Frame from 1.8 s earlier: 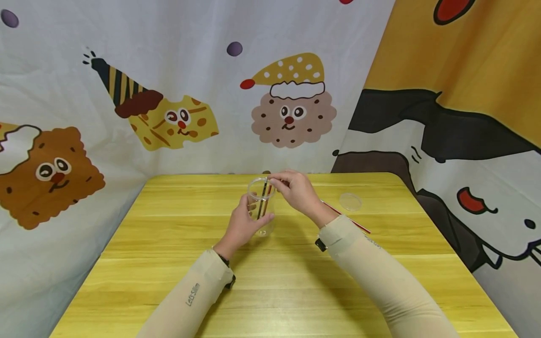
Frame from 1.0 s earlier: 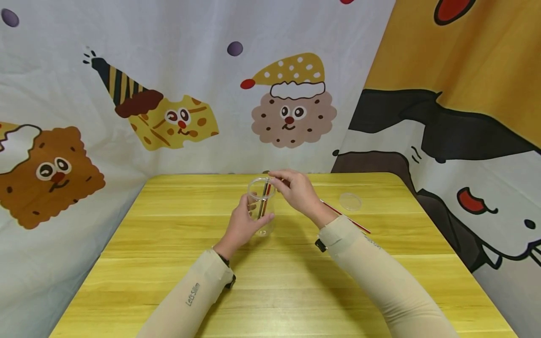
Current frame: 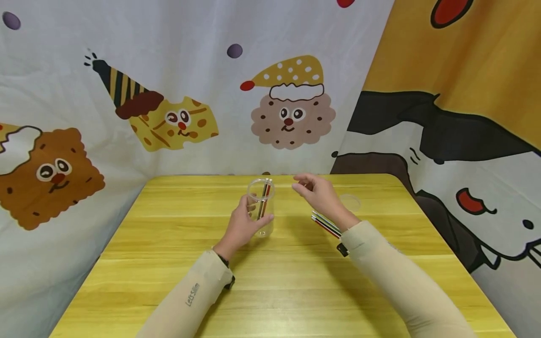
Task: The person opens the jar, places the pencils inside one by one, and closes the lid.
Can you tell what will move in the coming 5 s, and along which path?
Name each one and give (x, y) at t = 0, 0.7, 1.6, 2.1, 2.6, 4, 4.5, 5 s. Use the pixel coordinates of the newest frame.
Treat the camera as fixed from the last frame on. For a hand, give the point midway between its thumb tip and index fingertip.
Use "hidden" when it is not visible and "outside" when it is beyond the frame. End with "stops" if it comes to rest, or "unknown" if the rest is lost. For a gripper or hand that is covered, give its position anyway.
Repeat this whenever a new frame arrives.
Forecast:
red striped pencil: (330, 230) (330, 230) (330, 230) (330, 230) (330, 230) (327, 239) (329, 244) (327, 247)
right hand: (294, 183) (313, 205) (323, 229) stops

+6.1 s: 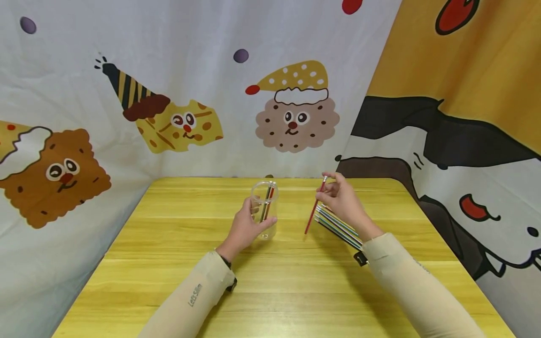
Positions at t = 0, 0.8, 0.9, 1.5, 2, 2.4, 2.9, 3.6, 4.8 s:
red striped pencil: (315, 206) (312, 171) (308, 169) (289, 171) (277, 183) (274, 193) (273, 197) (271, 202) (270, 202)
right hand: (321, 185) (332, 148) (327, 146) (299, 149) (283, 159) (279, 167) (277, 171) (277, 179) (274, 184)

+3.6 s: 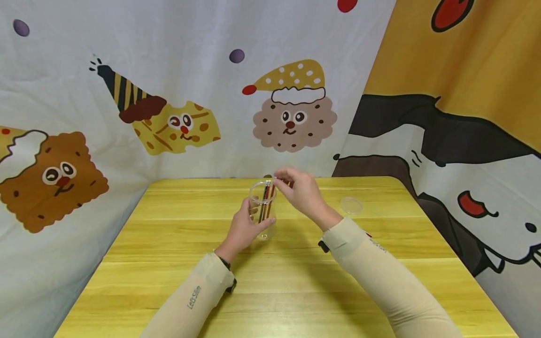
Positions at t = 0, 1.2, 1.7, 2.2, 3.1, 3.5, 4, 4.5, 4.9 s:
right hand: (275, 179) (272, 184) (271, 185) (271, 185) (324, 219) (325, 226) (325, 227) (324, 230) (322, 233)

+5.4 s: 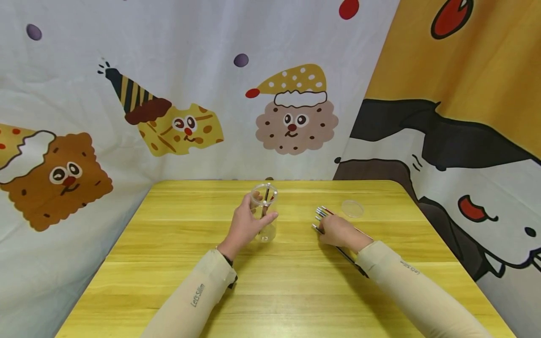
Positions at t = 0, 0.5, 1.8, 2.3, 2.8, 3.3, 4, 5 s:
black striped pencil: (338, 249) (322, 230) (300, 166) (278, 175) (278, 182) (277, 189) (273, 198) (269, 204)
right hand: (325, 238) (311, 207) (319, 141) (290, 152) (284, 161) (284, 167) (280, 174) (276, 185)

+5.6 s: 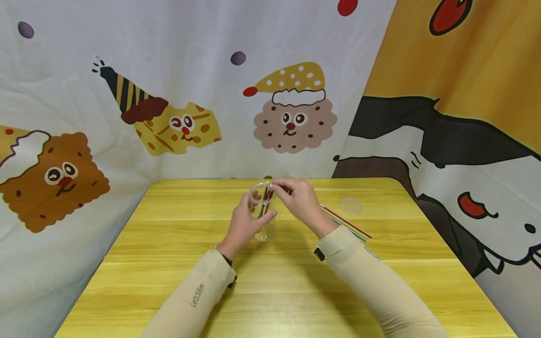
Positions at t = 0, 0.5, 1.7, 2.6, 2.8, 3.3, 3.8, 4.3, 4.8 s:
right hand: (272, 186) (272, 185) (267, 182) (271, 185) (271, 184) (299, 186) (335, 218) (326, 224) (326, 225)

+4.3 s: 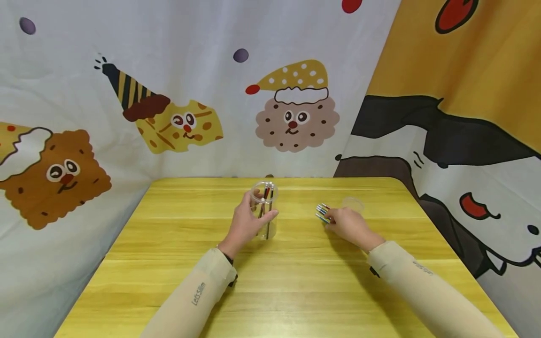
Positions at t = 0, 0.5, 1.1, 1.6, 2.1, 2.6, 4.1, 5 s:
blue striped pencil: (341, 234) (341, 234) (341, 234) (336, 234) (334, 239) (328, 222) (280, 179) (277, 194)
right hand: (327, 224) (327, 225) (327, 223) (327, 223) (323, 224) (318, 194) (283, 160) (279, 172)

